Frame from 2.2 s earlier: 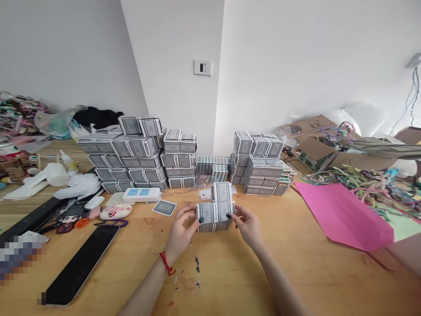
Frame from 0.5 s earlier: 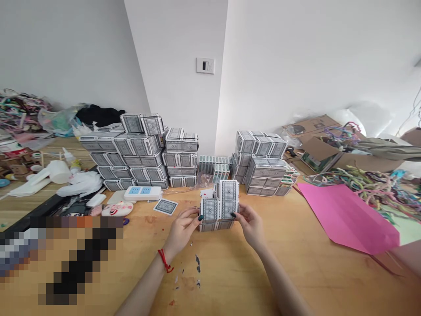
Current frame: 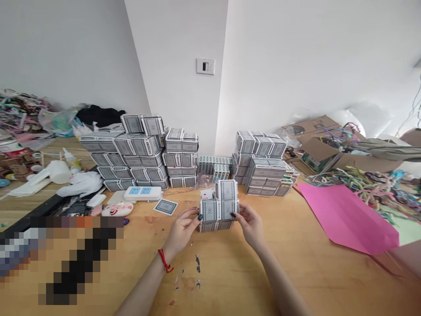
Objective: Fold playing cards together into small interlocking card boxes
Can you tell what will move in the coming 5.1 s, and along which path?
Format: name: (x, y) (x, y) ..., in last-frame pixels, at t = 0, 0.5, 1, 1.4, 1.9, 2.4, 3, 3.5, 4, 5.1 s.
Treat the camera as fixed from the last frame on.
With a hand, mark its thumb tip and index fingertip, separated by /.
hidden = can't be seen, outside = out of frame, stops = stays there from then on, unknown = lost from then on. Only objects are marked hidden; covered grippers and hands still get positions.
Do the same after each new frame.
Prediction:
left hand: (200, 219)/(203, 227) (199, 220)/(203, 228) (200, 222)/(203, 227) (201, 224)/(202, 228) (200, 224)/(202, 231) (201, 222)/(202, 223) (201, 219)/(199, 215) (200, 219)/(197, 220) (200, 219)/(196, 220) (202, 219)/(202, 212)

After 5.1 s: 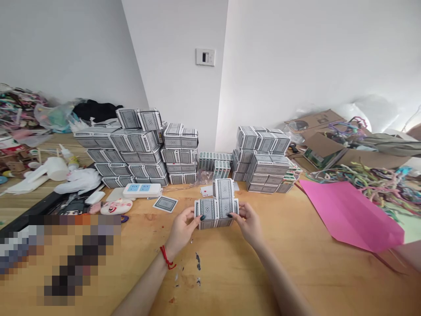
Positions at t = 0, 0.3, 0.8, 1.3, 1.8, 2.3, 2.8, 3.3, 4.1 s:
left hand: (202, 216)/(203, 210) (201, 216)/(201, 216) (201, 218)/(200, 219) (201, 219)/(200, 222) (200, 218)/(199, 223) (201, 218)/(201, 220) (201, 219)/(200, 225) (202, 222)/(202, 224) (197, 213)/(198, 212)
right hand: (232, 213)/(234, 208) (231, 214)/(231, 210) (231, 213)/(232, 214) (231, 214)/(232, 215) (231, 213)/(234, 218) (231, 215)/(233, 216) (232, 215)/(237, 219) (231, 214)/(233, 199) (230, 213)/(234, 202)

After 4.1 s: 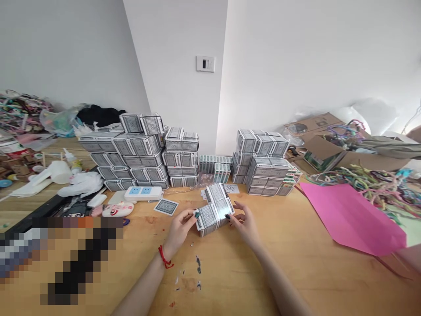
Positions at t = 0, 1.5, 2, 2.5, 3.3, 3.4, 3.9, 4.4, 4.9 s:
left hand: (197, 216)/(199, 215) (202, 219)/(199, 224) (199, 218)/(196, 232) (201, 218)/(201, 214) (207, 225)/(205, 214) (208, 225)/(206, 215) (211, 225)/(205, 213) (215, 229)/(208, 226) (217, 228)/(222, 219)

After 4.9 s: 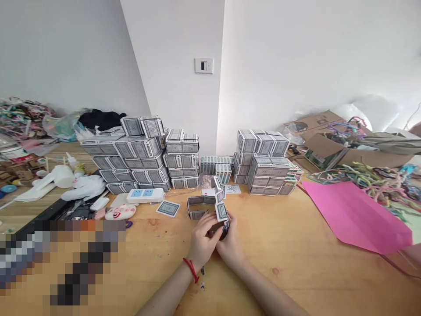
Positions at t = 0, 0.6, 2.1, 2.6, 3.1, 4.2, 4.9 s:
left hand: (220, 228)/(224, 220) (221, 229)/(225, 229) (206, 224)/(208, 215) (206, 225)/(207, 213) (207, 225)/(208, 213) (206, 224)/(208, 213) (209, 229)/(208, 210)

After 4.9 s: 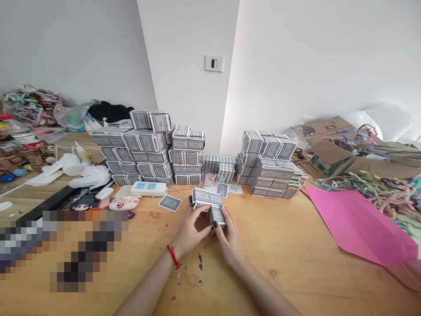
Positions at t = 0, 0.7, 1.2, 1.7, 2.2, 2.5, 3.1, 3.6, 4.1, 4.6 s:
left hand: (209, 226)/(210, 208) (210, 226)/(212, 208) (210, 226)/(212, 209) (209, 228)/(211, 209) (214, 229)/(212, 210) (213, 229)/(213, 211) (213, 230)/(213, 213) (210, 229)/(213, 213) (211, 230)/(213, 217) (211, 229)/(213, 219)

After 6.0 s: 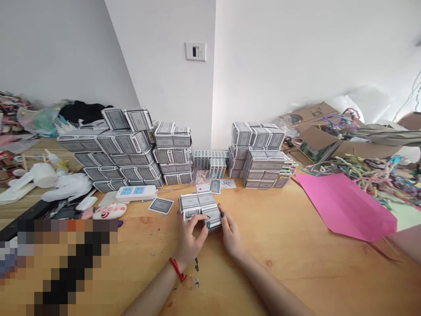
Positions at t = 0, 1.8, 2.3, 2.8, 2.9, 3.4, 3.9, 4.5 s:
interlocking folded playing-card box: (200, 212) (195, 215) (196, 224) (198, 230) (200, 231) (196, 227) stops
left hand: (205, 226)/(208, 221) (191, 217)/(172, 195) (187, 218)/(187, 207) (197, 227)/(198, 223) (198, 228)/(199, 225) (190, 221)/(192, 207) (188, 220)/(187, 206) (182, 215)/(188, 205)
right hand: (223, 216)/(219, 204) (212, 226)/(211, 209) (211, 228)/(206, 221) (216, 229)/(211, 213) (216, 228)/(212, 213) (211, 232)/(210, 218) (208, 231)/(205, 213) (212, 226)/(213, 217)

